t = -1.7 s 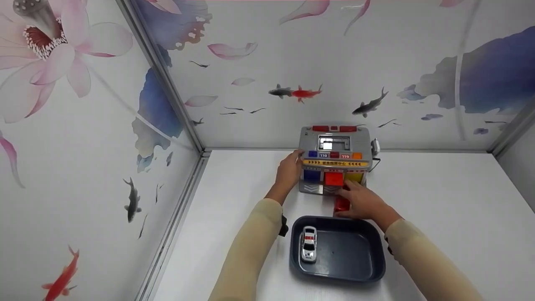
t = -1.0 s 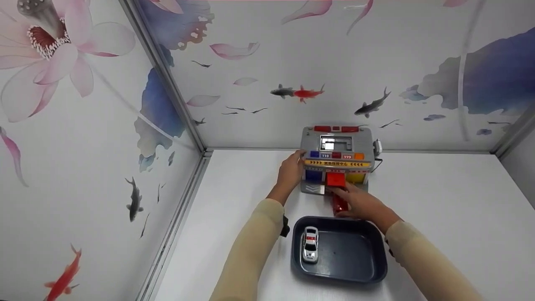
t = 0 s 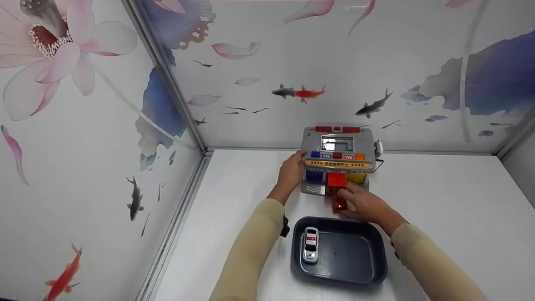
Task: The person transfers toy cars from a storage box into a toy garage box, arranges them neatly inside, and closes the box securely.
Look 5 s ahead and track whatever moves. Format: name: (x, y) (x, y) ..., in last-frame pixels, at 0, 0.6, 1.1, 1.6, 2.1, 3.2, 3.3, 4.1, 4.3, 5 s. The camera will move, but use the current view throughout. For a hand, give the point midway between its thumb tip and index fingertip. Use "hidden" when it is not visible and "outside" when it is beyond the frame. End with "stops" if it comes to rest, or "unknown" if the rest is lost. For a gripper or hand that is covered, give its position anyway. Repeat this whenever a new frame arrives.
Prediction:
red toy car: (339, 201) (336, 198) (333, 194) (333, 192) hidden hidden hidden hidden hidden hidden
right hand: (341, 206) (340, 203) (341, 198) (338, 199) (339, 201) (346, 196) (345, 195) (354, 196) (352, 189) (337, 176)

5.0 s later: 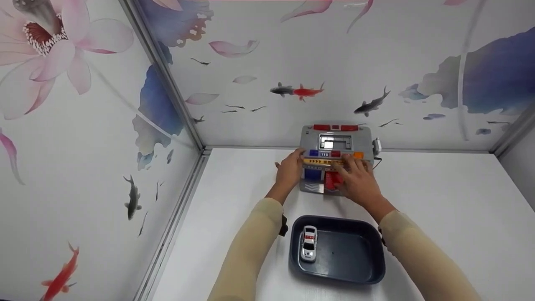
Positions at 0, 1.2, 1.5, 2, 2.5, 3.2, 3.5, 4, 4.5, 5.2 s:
right hand: (335, 175) (335, 172) (334, 170) (335, 168) (337, 168) (334, 173) (324, 170) (319, 174) (319, 176) (314, 176)

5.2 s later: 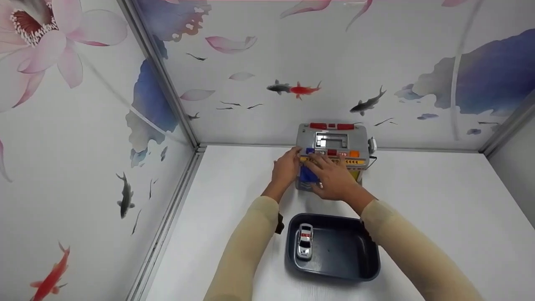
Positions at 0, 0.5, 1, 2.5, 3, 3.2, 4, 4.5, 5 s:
white toy police car: (305, 241) (305, 241) (305, 241) (304, 244) (311, 239) (314, 233) (327, 201) (329, 194) (321, 194)
right hand: (311, 174) (317, 197) (313, 226) (302, 253) (308, 248) (311, 243) (325, 208) (326, 202) (319, 202)

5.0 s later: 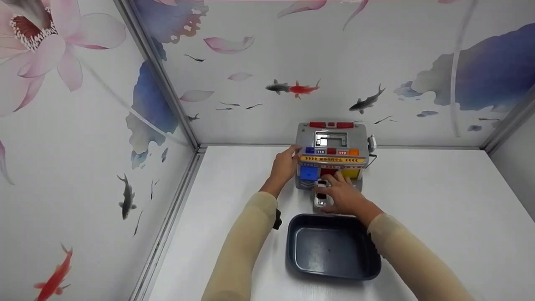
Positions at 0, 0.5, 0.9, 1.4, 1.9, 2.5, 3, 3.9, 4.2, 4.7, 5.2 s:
white toy police car: (321, 193) (312, 194) (312, 194) (308, 190) (307, 188) (307, 187) (308, 183) hidden hidden hidden hidden
right hand: (319, 201) (311, 203) (312, 199) (314, 195) (315, 195) (311, 202) (316, 197) (319, 192) (323, 191) (313, 171) (311, 167)

